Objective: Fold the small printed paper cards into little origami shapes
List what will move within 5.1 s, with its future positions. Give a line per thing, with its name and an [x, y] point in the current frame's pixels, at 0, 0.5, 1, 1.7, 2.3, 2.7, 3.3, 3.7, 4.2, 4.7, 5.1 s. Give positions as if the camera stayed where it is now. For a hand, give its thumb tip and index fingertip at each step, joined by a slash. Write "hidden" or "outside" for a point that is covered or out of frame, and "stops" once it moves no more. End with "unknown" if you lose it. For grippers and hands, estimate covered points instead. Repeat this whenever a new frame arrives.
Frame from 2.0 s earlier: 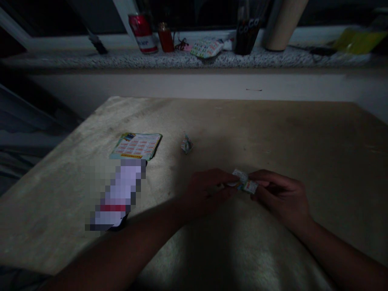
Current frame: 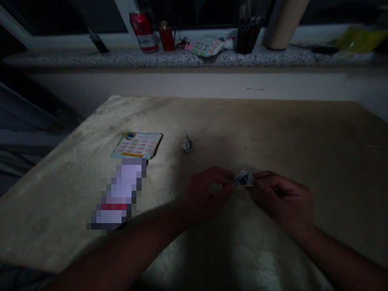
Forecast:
small folded printed paper card: [244, 179] [246, 182] [244, 183] [244, 184] [242, 190] [241, 190] [246, 192] [249, 195] [246, 194] [246, 194] [243, 192]
left hand: [235, 187]/[234, 189] [237, 189]/[232, 193] [236, 190]/[232, 190] [235, 189]/[230, 195] [242, 189]/[237, 190] [240, 189]/[237, 194] [240, 190]/[237, 195] [243, 194]/[241, 198] [242, 193]/[239, 197] [240, 191]/[236, 196] [238, 189]/[234, 193]
right hand: [255, 183]/[255, 189] [256, 184]/[257, 194] [254, 185]/[256, 194] [254, 185]/[261, 196] [246, 193]/[256, 202] [246, 192]/[255, 199] [242, 203]/[244, 204] [242, 203]/[250, 209] [244, 203]/[247, 206] [245, 201]/[249, 207] [246, 198]/[250, 206]

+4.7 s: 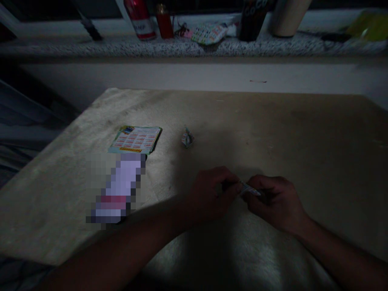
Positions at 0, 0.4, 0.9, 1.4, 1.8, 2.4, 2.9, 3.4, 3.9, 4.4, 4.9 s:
small folded printed paper card: [248, 189] [245, 187] [242, 185] [233, 194] [237, 192] [245, 200] [243, 192] [243, 192] [241, 194] [242, 202] [246, 199]
left hand: [242, 187]/[238, 191] [240, 184]/[235, 189] [239, 181]/[234, 186] [240, 184]/[234, 191] [242, 193]/[238, 184] [243, 203]/[246, 204] [239, 198]/[242, 197] [238, 196]/[240, 195] [241, 200]/[241, 197] [244, 207]/[244, 205] [246, 207]/[244, 208]
right hand: [246, 197]/[250, 202] [247, 194]/[251, 202] [247, 190]/[250, 199] [246, 201]/[244, 198] [250, 197]/[246, 198] [249, 201]/[248, 202] [250, 198]/[249, 195] [251, 198]/[252, 197] [254, 200]/[252, 196] [253, 204]/[250, 207] [253, 205]/[249, 207]

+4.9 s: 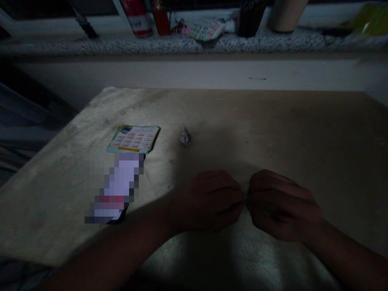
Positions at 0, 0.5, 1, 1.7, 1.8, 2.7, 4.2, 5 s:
small folded printed paper card: [246, 198] [245, 202] [246, 199] [249, 196] [249, 196] [246, 194] [252, 185] [242, 177]
left hand: [245, 206]/[243, 206] [244, 207]/[243, 206] [241, 202]/[240, 202] [241, 199]/[241, 197] [240, 198]/[241, 197] [240, 201]/[242, 202] [239, 192]/[238, 194] [242, 187]/[240, 175]
right hand: [252, 204]/[248, 206] [251, 204]/[248, 206] [253, 201]/[250, 204] [256, 198]/[253, 201] [254, 197]/[251, 199] [253, 196]/[248, 196] [243, 194]/[247, 196] [246, 186]/[243, 178]

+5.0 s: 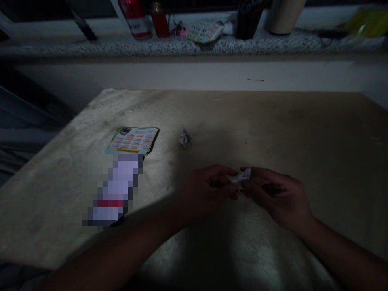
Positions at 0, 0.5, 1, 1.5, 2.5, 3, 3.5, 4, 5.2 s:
small folded printed paper card: [241, 178] [238, 186] [237, 194] [236, 204] [236, 181] [239, 181] [246, 184] [246, 189] [243, 189]
left hand: [241, 188]/[239, 176] [237, 187]/[236, 190] [238, 192]/[235, 195] [235, 193]/[237, 197] [242, 186]/[240, 180] [240, 184]/[239, 179] [244, 195]/[245, 182] [240, 185]/[241, 179] [243, 204]/[247, 198]
right hand: [245, 187]/[242, 178] [239, 193]/[237, 185] [242, 191]/[243, 194] [239, 193]/[240, 196] [238, 194]/[237, 187] [243, 191]/[236, 182] [248, 187]/[240, 171] [247, 189]/[243, 172] [250, 193]/[250, 187]

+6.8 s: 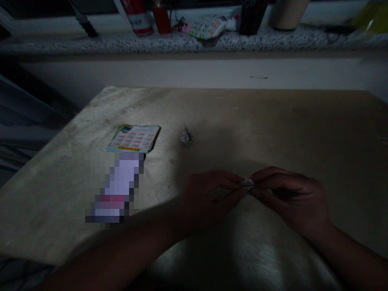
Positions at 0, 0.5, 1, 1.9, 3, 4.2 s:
small folded printed paper card: [247, 184] [247, 189] [247, 187] [245, 192] [250, 190] [251, 197]
left hand: [246, 196]/[248, 192] [246, 191]/[238, 192] [248, 191]/[250, 189] [245, 188]/[247, 191] [247, 191]/[256, 193] [250, 201]/[249, 204]
right hand: [253, 191]/[256, 196] [252, 189]/[259, 198] [252, 194]/[257, 203] [245, 194]/[246, 195] [243, 197]/[249, 199] [248, 207]/[262, 215]

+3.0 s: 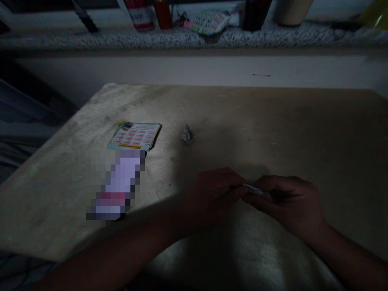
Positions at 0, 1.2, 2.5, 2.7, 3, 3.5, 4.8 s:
small folded printed paper card: [252, 189] [253, 196] [247, 189] [248, 189] [245, 189] [245, 194] [246, 208]
left hand: [249, 190]/[258, 192] [252, 200]/[251, 203] [247, 191]/[246, 191] [247, 194]/[248, 192] [245, 187]/[244, 191] [247, 188]/[242, 191] [246, 200]/[231, 203]
right hand: [245, 196]/[250, 198] [250, 207]/[264, 214] [247, 194]/[254, 211] [246, 194]/[256, 210] [248, 196]/[252, 208] [248, 200]/[252, 213] [249, 205]/[256, 221]

